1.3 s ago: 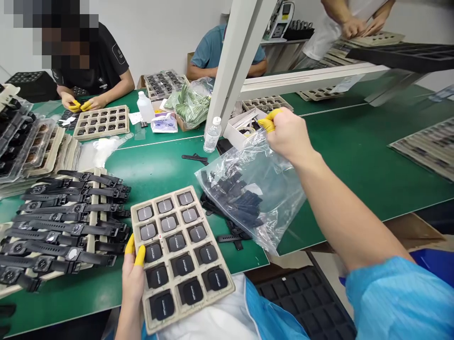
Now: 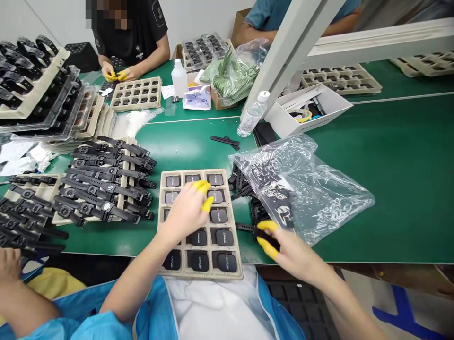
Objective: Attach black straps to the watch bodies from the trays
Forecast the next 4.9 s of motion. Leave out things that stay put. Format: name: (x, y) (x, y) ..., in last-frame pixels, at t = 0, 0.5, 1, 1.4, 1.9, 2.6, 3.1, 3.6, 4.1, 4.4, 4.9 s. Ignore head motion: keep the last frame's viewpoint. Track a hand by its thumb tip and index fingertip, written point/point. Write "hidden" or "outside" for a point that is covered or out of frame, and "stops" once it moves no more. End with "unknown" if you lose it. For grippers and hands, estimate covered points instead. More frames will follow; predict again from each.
black square watch body: (215, 178) (219, 173) (222, 169) (230, 185) (234, 189) (237, 187) (229, 186) (229, 175) (186, 150) (188, 155) (207, 170)
black perforated strap: (267, 237) (243, 217) (249, 195) (243, 202) (246, 204) (249, 203) (250, 203) (242, 188) (218, 167) (210, 178) hidden
black buckle strap: hidden hidden hidden hidden hidden hidden hidden hidden (255, 188) (246, 167) (217, 182)
left hand: (209, 200)/(213, 188) (216, 188)/(216, 187) (219, 174)/(219, 170) (222, 188)/(238, 178) (221, 190)/(244, 180) (230, 193)/(243, 179) (233, 190)/(236, 180) (234, 177)/(222, 173) (195, 146)/(177, 146) (195, 153)/(187, 147) (199, 173)/(216, 158)
right hand: (260, 238)/(260, 230) (244, 227)/(246, 225) (243, 186)/(242, 189) (236, 192)/(233, 198) (237, 195)/(232, 200) (243, 188)/(239, 196) (243, 187)/(236, 192) (244, 186)/(237, 193) (238, 179)/(238, 186) (236, 174)/(236, 170) (209, 176)/(212, 178)

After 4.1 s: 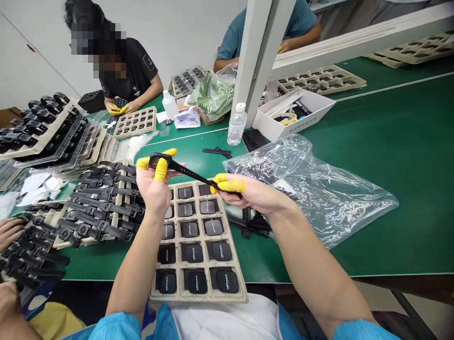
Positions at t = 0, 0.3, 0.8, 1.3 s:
black square watch body: (159, 161) (167, 167) (186, 179) (189, 181)
black perforated strap: (193, 175) (191, 187) hidden hidden
black buckle strap: (233, 192) (219, 172) (194, 189) (196, 185)
left hand: (164, 157)/(155, 160) (172, 165)/(168, 160) (182, 183)/(193, 167) (189, 187)/(197, 169)
right hand: (215, 185)/(219, 192) (209, 180)/(213, 176) (184, 184)/(191, 187) (189, 182)/(197, 183)

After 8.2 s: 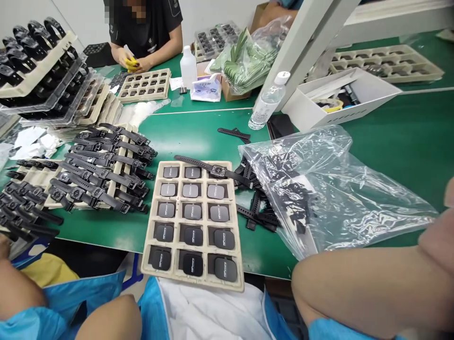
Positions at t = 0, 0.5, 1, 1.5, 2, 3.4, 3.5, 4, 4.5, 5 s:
black square watch body: (192, 173) (192, 173) (192, 173) (192, 173) hidden (206, 166) (206, 167) (214, 176) (217, 180) (217, 179)
black perforated strap: hidden hidden hidden hidden (267, 188) (230, 179) (217, 189) (223, 194) (229, 198) (231, 197)

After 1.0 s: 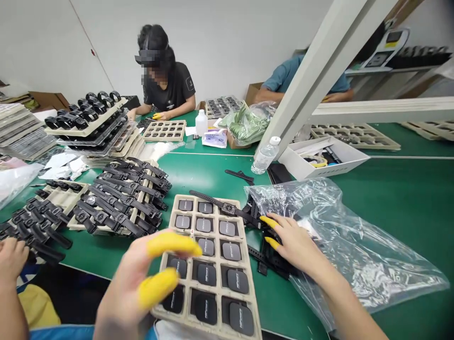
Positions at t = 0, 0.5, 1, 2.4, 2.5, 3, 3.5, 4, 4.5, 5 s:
black square watch body: (205, 208) (205, 208) hidden (219, 201) (220, 201) (228, 211) (231, 215) (231, 214) (234, 216) (233, 219)
black perforated strap: hidden hidden (274, 228) (244, 215) (234, 223) (238, 229) (243, 232) (245, 232) (250, 232) (247, 233)
left hand: (174, 245)/(181, 231) (204, 209)/(204, 209) (218, 213)/(216, 213) (223, 207)/(224, 197) (223, 209)/(225, 196) (221, 217)/(242, 206) (222, 219)/(243, 209) (225, 217)/(242, 209) (232, 224)/(242, 212) (230, 224)/(239, 217)
right hand: (270, 230)/(260, 219) (268, 221)/(259, 214) (278, 233)/(271, 228) (289, 226)/(245, 216) (262, 236)/(237, 224) (235, 227)/(227, 226) (236, 221)/(230, 228) (240, 217)/(233, 225) (244, 214)/(241, 228) (241, 218)/(237, 230)

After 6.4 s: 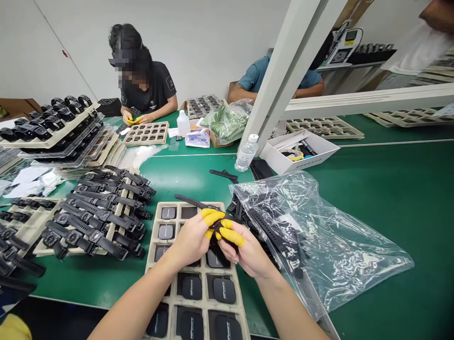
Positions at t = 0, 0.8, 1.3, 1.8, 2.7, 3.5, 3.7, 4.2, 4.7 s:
black square watch body: (215, 225) (219, 229) (218, 229) (218, 230) (207, 222) (186, 212) stops
black perforated strap: (219, 253) hidden hidden hidden hidden (159, 208) (161, 207) (166, 205) (166, 205)
black buckle strap: (228, 240) (231, 243) (230, 244) (231, 244) (223, 239) (202, 223) (206, 218) stops
black perforated strap: hidden hidden hidden hidden hidden hidden hidden (259, 223) (279, 221)
left hand: (205, 230)/(225, 216) (216, 237)/(232, 220) (216, 237)/(230, 220) (216, 239)/(228, 217) (199, 230)/(207, 211) (161, 210)/(169, 213) (164, 206)/(172, 207) (165, 211)/(168, 212) (172, 216)/(172, 215)
right hand: (220, 226)/(219, 235) (226, 229)/(221, 239) (224, 228)/(220, 238) (230, 221)/(227, 232) (222, 244)/(210, 228) (212, 230)/(208, 234) (216, 222)/(210, 218) (257, 227)/(259, 222) (287, 239)/(284, 232)

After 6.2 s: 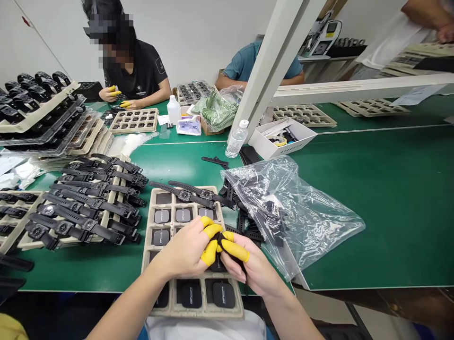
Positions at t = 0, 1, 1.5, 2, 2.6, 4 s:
black square watch body: (216, 238) (214, 229) (212, 233) (214, 235) (216, 240) (163, 200)
black perforated strap: (234, 259) (213, 261) (213, 259) (213, 260) hidden hidden
black buckle strap: hidden (219, 244) (228, 240) (228, 251) (230, 255) (183, 206)
left hand: (213, 244)/(225, 236) (207, 235)/(223, 219) (205, 238)/(224, 222) (206, 239)/(225, 222) (218, 251)/(232, 229) (142, 196)/(152, 198)
right hand: (223, 239)/(219, 250) (216, 241)/(216, 253) (223, 230)/(222, 241) (221, 234)/(218, 244) (224, 238)/(219, 249) (198, 213)/(193, 218)

